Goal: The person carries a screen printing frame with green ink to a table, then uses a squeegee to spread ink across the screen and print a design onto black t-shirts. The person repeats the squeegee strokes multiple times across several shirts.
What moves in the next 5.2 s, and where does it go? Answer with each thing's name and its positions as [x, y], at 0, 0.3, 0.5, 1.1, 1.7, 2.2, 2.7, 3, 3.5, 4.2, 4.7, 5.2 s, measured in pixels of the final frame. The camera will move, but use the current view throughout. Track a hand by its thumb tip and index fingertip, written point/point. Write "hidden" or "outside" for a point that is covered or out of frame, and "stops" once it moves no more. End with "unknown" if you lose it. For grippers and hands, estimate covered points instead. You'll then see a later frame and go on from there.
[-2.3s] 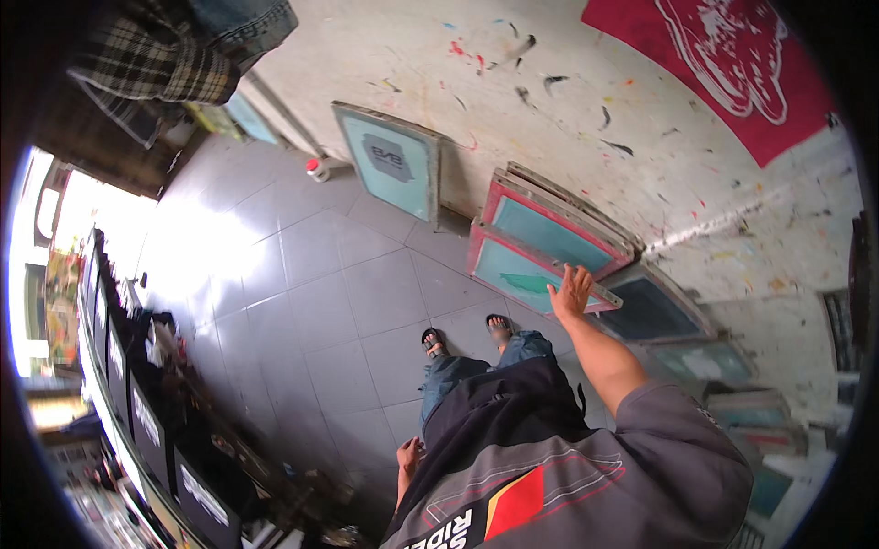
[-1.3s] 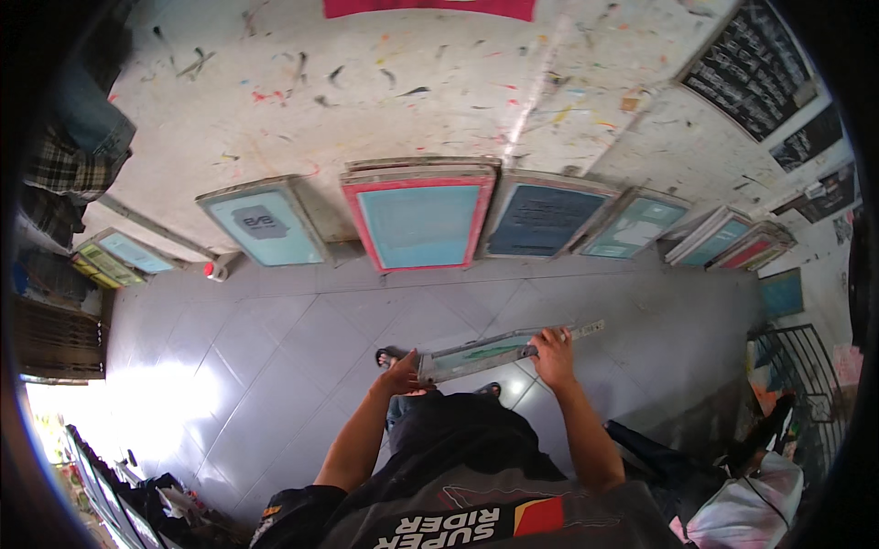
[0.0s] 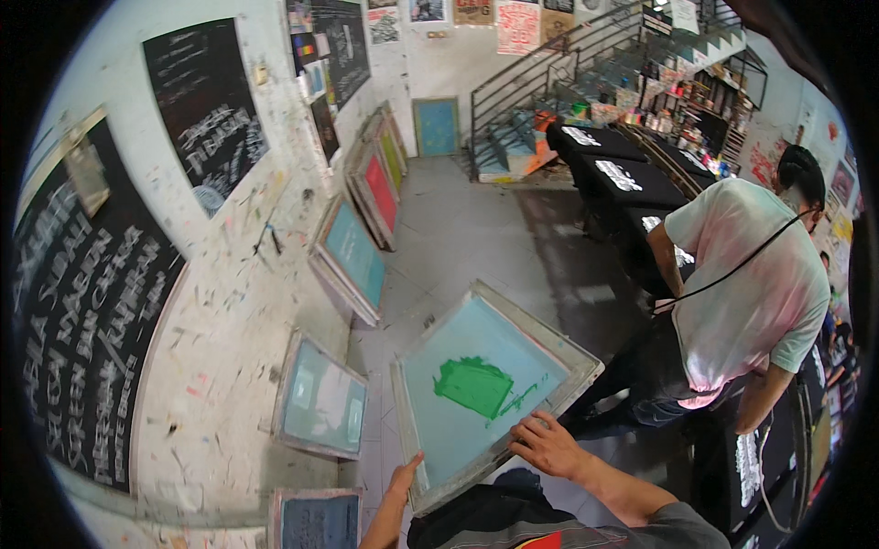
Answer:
screen printing frame with green ink: [483, 387] [463, 309] [449, 258] [436, 203] [460, 184] [538, 184] [575, 185] [589, 182] [591, 189] [593, 195] [596, 196] [611, 207]
left hand: [423, 453]/[416, 461] [400, 371]/[387, 364] [388, 319]/[370, 311] [379, 219]/[364, 222] [409, 147]/[410, 160] [486, 123]/[482, 128] [528, 119]/[528, 121] [547, 119]/[547, 121] [555, 119]/[556, 122] [556, 126]/[557, 130] [556, 126]/[556, 132] [529, 124]/[527, 130]
right hand: [526, 450]/[515, 444] [531, 381]/[548, 337] [573, 293]/[590, 290] [538, 216]/[535, 239] [519, 169]/[520, 187] [563, 163]/[552, 178] [584, 162]/[571, 168] [589, 152]/[577, 158] [590, 146]/[580, 154] [593, 152]/[589, 164] [584, 149]/[591, 154] [501, 197]/[500, 202]

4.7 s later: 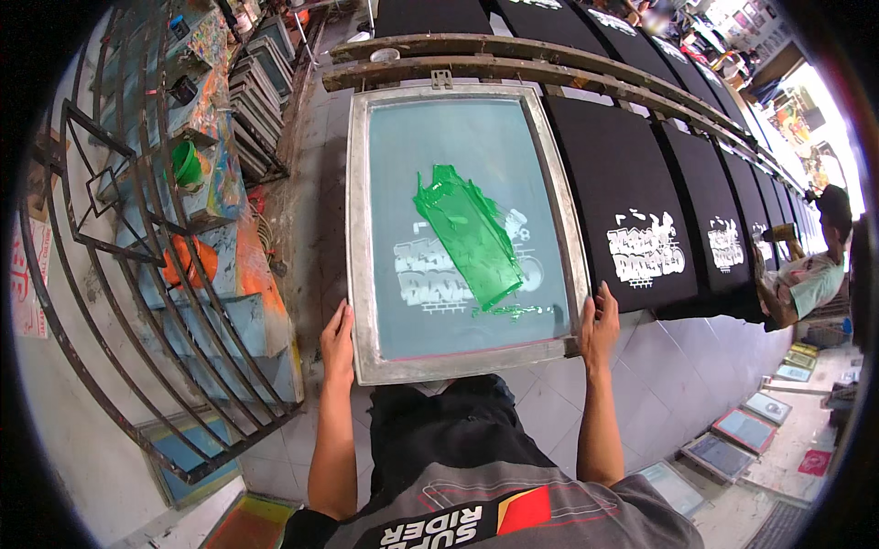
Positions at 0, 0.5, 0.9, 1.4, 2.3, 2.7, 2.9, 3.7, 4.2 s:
left hand: [349, 310]/[345, 304] [278, 364]/[287, 363] [255, 318]/[264, 318] [259, 279]/[260, 285] [265, 139]/[267, 147] [294, 50]/[294, 56] [290, 29]/[290, 34] outside outside
right hand: [592, 300]/[604, 286] [471, 422]/[473, 420] [410, 387]/[415, 382] [381, 307]/[390, 305] [364, 165]/[374, 172] [361, 133]/[368, 139] [363, 119]/[369, 125] [383, 72]/[387, 74] [358, 55]/[359, 60]

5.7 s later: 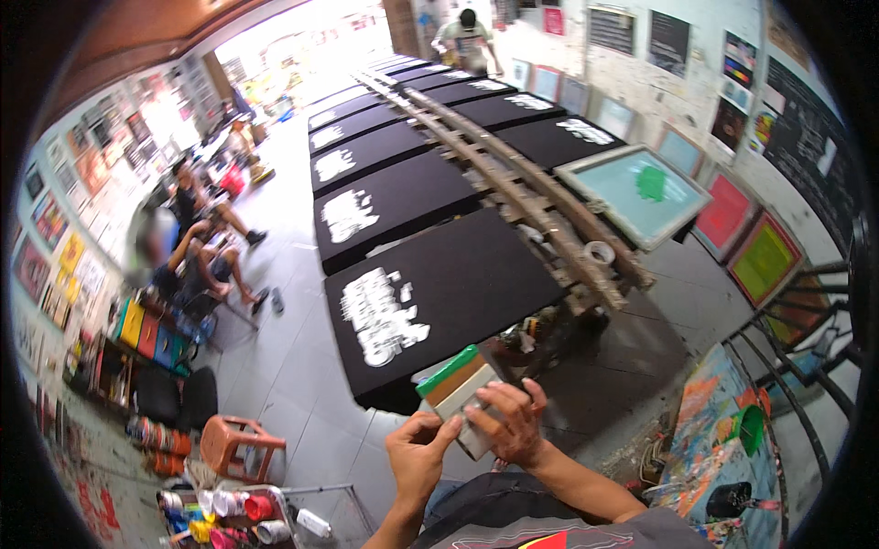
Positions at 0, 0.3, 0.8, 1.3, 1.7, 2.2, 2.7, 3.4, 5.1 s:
small squeegee with green-inked blade: [463, 395] [670, 327] [729, 345] [748, 331] [769, 273] [754, 220] [737, 191] [666, 127] [657, 181]
left hand: [456, 420]/[450, 428] [637, 379]/[637, 371] [709, 301]/[705, 307] [728, 257]/[724, 265] [743, 229]/[739, 236] [728, 204]/[725, 211] [707, 169]/[703, 174] [699, 181]/[697, 181] [692, 190]/[707, 205]
right hand: [475, 422]/[467, 408] [653, 351]/[664, 339] [722, 359]/[725, 364] [743, 343]/[741, 349] [766, 288]/[765, 290] [754, 233]/[752, 233] [738, 202]/[735, 203] [667, 129]/[661, 128] [649, 183]/[650, 185]

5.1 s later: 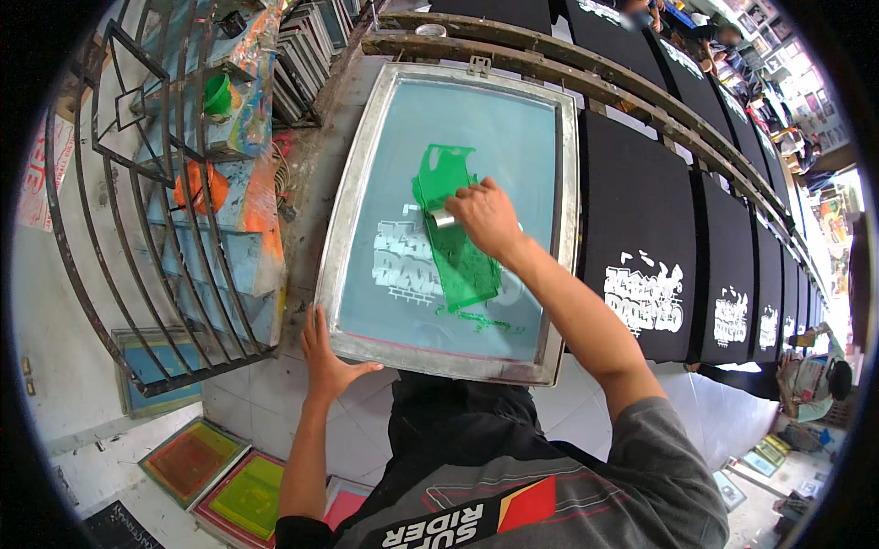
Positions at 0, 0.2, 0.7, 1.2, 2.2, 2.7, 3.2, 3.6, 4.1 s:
small squeegee with green-inked blade: [450, 213] [473, 266] [489, 305] [459, 218] [485, 288] [484, 286] [452, 167] [526, 227] [556, 269]
left hand: [379, 366]/[318, 306] [380, 362]/[320, 300] [380, 362]/[319, 299] [382, 363]/[320, 298] [383, 363]/[321, 298] [382, 366]/[319, 299] [382, 359]/[322, 296] [331, 312]/[318, 300] [322, 300]/[323, 311]
right hand: [464, 211]/[460, 210] [484, 273]/[480, 265] [497, 318]/[487, 301] [465, 224]/[457, 213] [489, 296]/[483, 279] [486, 296]/[481, 281] [470, 168]/[462, 162] [532, 207]/[536, 218] [588, 256]/[577, 263]

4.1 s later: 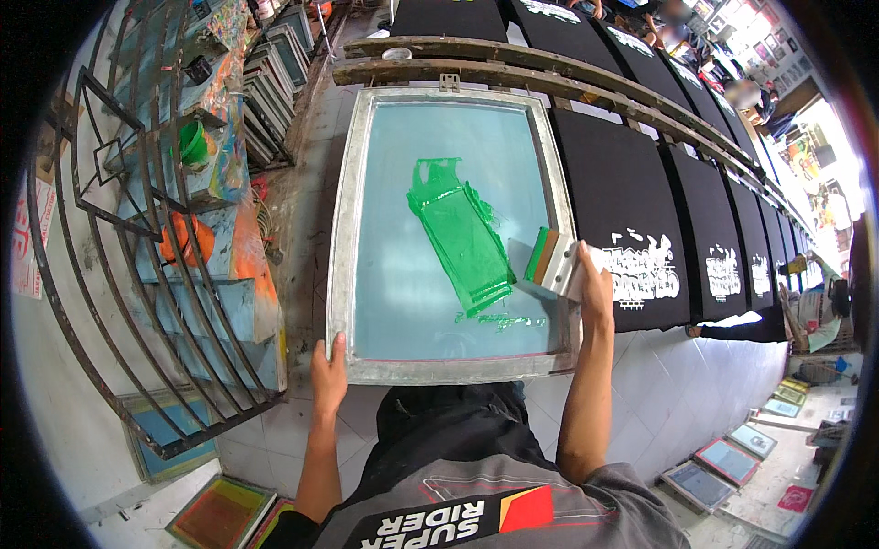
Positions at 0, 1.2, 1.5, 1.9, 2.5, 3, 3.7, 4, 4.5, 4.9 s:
screen printing frame with green ink: [453, 231] [614, 276] [599, 257] [600, 236] [603, 235] [609, 235] [602, 236] stops
small squeegee with green-inked blade: [556, 264] [710, 325] [699, 288] [698, 267] [702, 257] [707, 261] [698, 261] [695, 262] stops
left hand: [339, 335]/[340, 347] [563, 356]/[544, 360] [562, 344]/[545, 351] [563, 319]/[543, 329] [584, 306]/[563, 318] [591, 305]/[569, 319] [585, 305]/[566, 318] [578, 306]/[561, 311] [574, 277]/[551, 278] [571, 269]/[549, 269]
right hand: [584, 245]/[573, 254] [731, 322]/[717, 310] [720, 284]/[706, 275] [718, 261]/[704, 253] [720, 252]/[705, 245] [723, 254]/[711, 248] [715, 255]/[702, 248] [712, 256]/[698, 250] stops

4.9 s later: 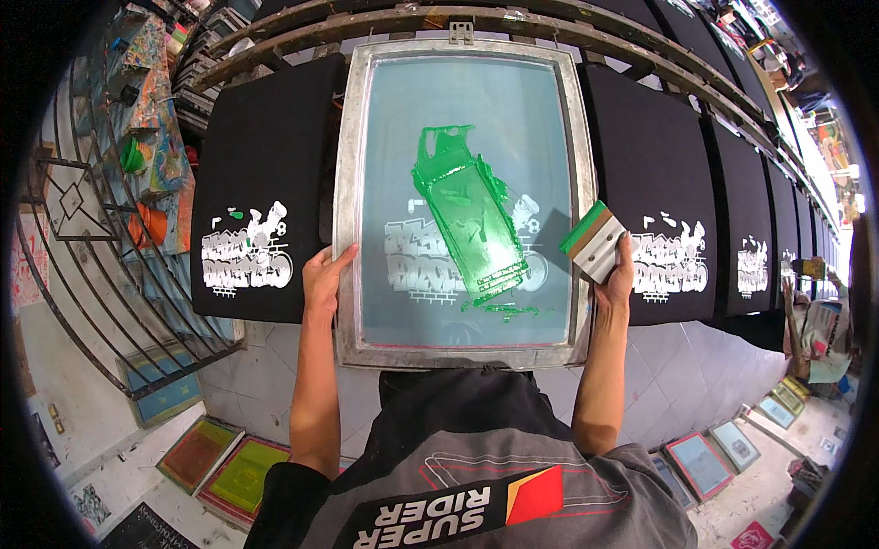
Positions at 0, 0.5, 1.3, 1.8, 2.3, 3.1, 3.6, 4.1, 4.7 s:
small squeegee with green-inked blade: [595, 242] [595, 242] [599, 243] [599, 246] [595, 242] [435, 162] [498, 265] [522, 301] [461, 200]
right hand: [628, 234]/[607, 222] [628, 235]/[608, 222] [630, 236]/[611, 226] [630, 239]/[611, 228] [629, 234]/[608, 224] [453, 150]/[444, 152] [515, 268]/[503, 263] [532, 311]/[520, 301] [475, 196]/[464, 190]

